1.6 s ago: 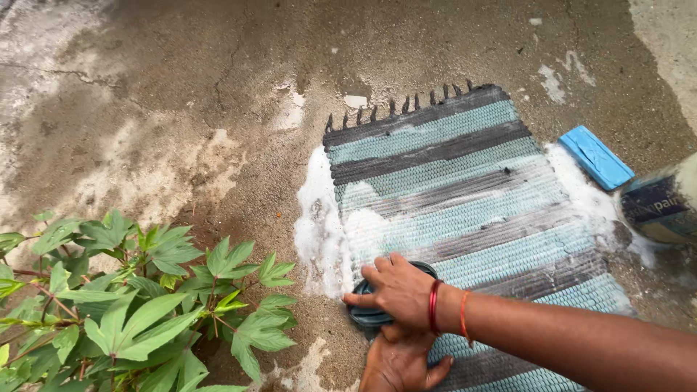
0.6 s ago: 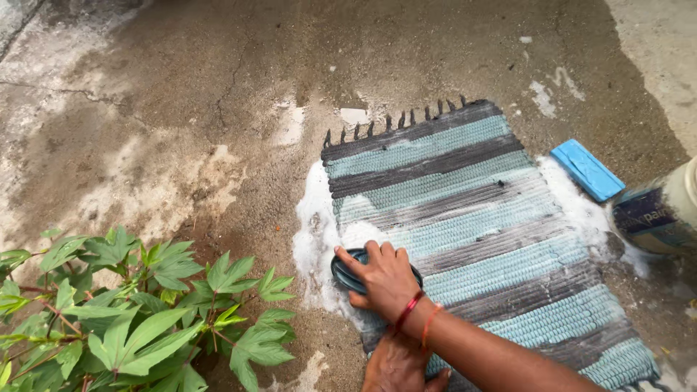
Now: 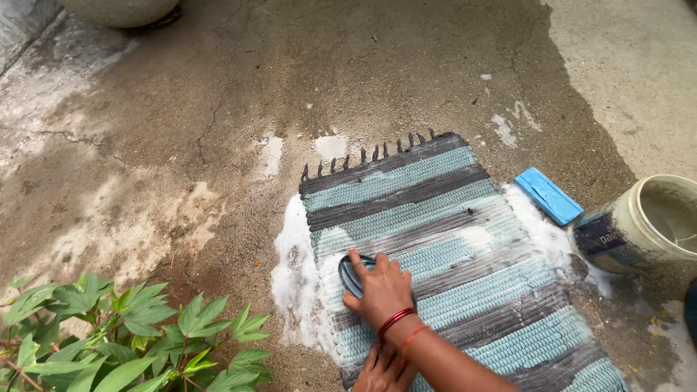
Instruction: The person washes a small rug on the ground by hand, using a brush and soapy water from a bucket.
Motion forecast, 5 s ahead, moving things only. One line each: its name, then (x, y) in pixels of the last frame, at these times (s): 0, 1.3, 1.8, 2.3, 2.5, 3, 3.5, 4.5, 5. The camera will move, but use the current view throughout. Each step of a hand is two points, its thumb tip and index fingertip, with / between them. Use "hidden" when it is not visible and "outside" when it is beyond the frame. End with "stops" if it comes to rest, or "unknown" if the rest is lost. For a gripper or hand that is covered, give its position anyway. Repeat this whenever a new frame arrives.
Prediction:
dark teal scrub brush: (363, 277) (494, 231) (447, 238) (339, 273) (364, 265) (486, 229) (499, 233) (530, 238) (521, 224)
left hand: (409, 370)/(417, 349) (413, 368)/(419, 346) (409, 361)/(414, 343) (301, 303)/(282, 281) (364, 310)/(342, 274) (403, 344)/(343, 285) (404, 343)/(345, 282) stops
right hand: (357, 294)/(363, 248) (462, 245)/(481, 208) (425, 255)/(440, 217) (328, 290)/(342, 244) (346, 283)/(358, 239) (468, 243)/(486, 207) (472, 249)/(491, 215) (504, 249)/(524, 216) (493, 240)/(511, 205)

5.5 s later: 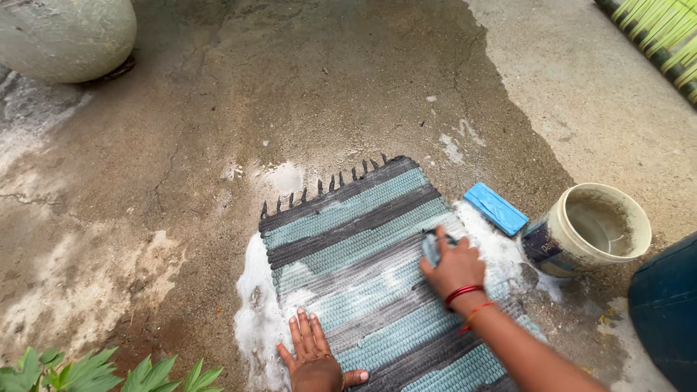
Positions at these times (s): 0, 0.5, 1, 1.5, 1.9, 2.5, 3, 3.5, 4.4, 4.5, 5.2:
dark teal scrub brush: (439, 249) (442, 234) (442, 231) (443, 239) (446, 246) (433, 276) (393, 316) (370, 325) (459, 284) (414, 310) (449, 312)
left hand: (368, 375)/(309, 320) (367, 369)/(308, 317) (368, 373)/(309, 319) (369, 377)/(308, 320) (369, 378)/(309, 322) (372, 383)/(311, 319) (375, 384)/(314, 321) outside/(330, 331) outside/(332, 333) outside/(331, 333) outside/(333, 329)
right hand: (421, 265)/(436, 232) (424, 248)/(440, 219) (428, 248)/(438, 213) (422, 254)/(436, 221) (428, 264)/(438, 227) (420, 295)/(430, 252) (387, 337)/(390, 287) (368, 344)/(373, 294) (444, 302)/(461, 261) (407, 324)/(423, 282) (433, 331)/(442, 283)

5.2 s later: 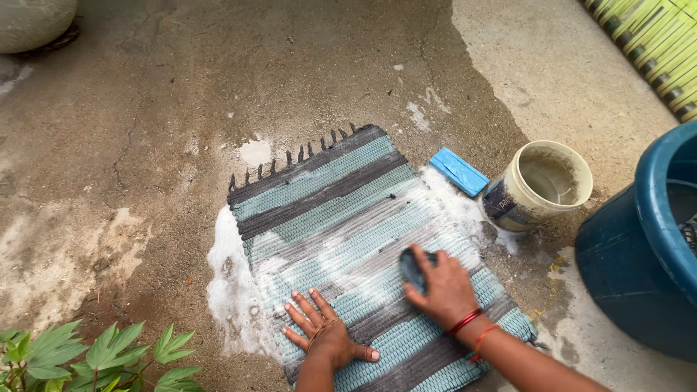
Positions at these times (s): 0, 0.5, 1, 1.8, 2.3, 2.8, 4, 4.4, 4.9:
dark teal scrub brush: (418, 269) (434, 272) (475, 265) (343, 279) (311, 266) (304, 252) (334, 231) (329, 239) (335, 244)
left hand: (380, 355)/(308, 293) (381, 354)/(309, 293) (380, 357)/(309, 297) (361, 335)/(312, 290) (337, 305)/(308, 282) (359, 341)/(305, 288) (320, 319)/(308, 291) (325, 318)/(309, 290) (377, 358)/(308, 297)
right hand: (404, 287)/(412, 242) (420, 290)/(433, 248) (453, 287)/(461, 241) (345, 289)/(348, 246) (311, 279)/(315, 238) (306, 262)/(314, 224) (330, 246)/(333, 209) (327, 249)/(334, 211) (330, 257)/(340, 221)

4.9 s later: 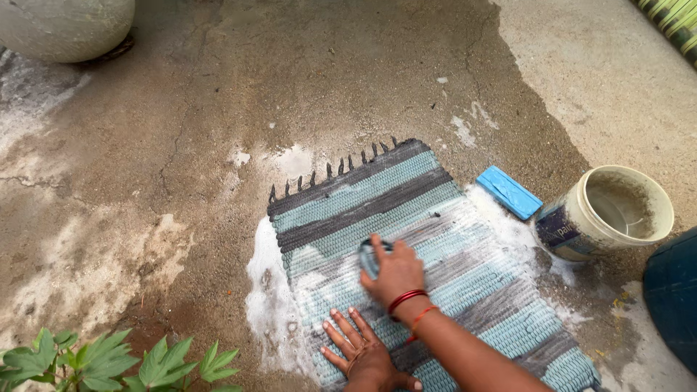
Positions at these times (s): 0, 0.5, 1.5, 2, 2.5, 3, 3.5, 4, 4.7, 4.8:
dark teal scrub brush: (376, 259) (423, 232) (434, 221) (428, 226) (373, 244) (324, 270) (308, 266) (304, 319) (291, 288) (306, 300)
left hand: (418, 385)/(346, 312) (421, 388)/(345, 313) (413, 388)/(341, 316) (415, 387)/(342, 315) (407, 371)/(340, 306) (397, 374)/(374, 330) (393, 370)/(386, 340) (390, 372)/(382, 345) (392, 371)/(384, 352) (385, 362)/(374, 347)
right hand: (370, 272)/(382, 236) (409, 245)/(427, 212) (403, 237)/(420, 206) (399, 242)/(414, 210) (359, 260)/(369, 224) (315, 300)/(309, 261) (299, 296)/(285, 260) (305, 338)/(276, 304) (285, 313)/(278, 271) (304, 314)/(301, 270)

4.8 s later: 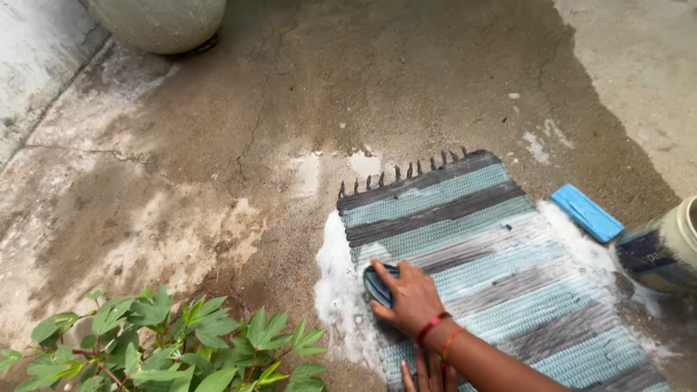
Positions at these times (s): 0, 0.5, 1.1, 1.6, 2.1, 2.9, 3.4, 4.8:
dark teal scrub brush: (384, 285) (411, 260) (433, 252) (417, 267) (418, 275) (546, 227) (545, 215) (420, 260)
left hand: (453, 358)/(443, 342) (408, 300)/(386, 279) (417, 326)/(383, 285) (406, 326)/(397, 299) (414, 342)/(410, 310) (409, 350)/(407, 317) (411, 340)/(408, 320) outside/(407, 330)
right hand: (382, 298)/(381, 255) (407, 271)/(417, 233) (432, 265)/(438, 228) (422, 278)/(430, 238) (426, 287)/(435, 246) (517, 241)/(536, 213) (514, 229)/(532, 201) (419, 275)/(427, 237)

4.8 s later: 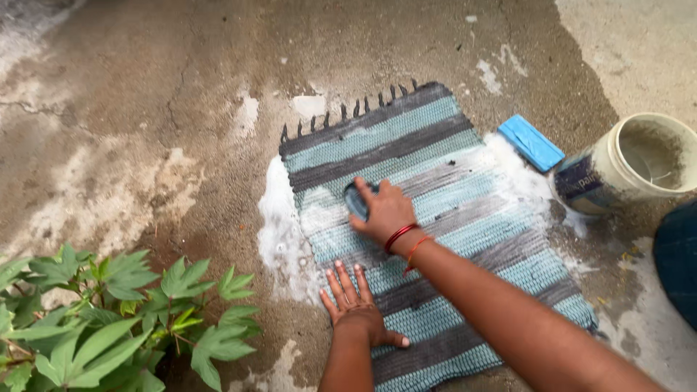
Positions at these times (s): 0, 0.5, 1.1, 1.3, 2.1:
dark teal scrub brush: (363, 200) (346, 196) (341, 201) (333, 202) (446, 162)
left hand: (406, 344)/(352, 268) (402, 342)/(350, 263) (401, 339)/(351, 264) (397, 331)/(352, 265) (365, 307)/(354, 267)
right hand: (362, 215)/(370, 176) (342, 209)/(357, 173) (337, 214)/(351, 175) (325, 219)/(334, 182) (421, 177)/(442, 145)

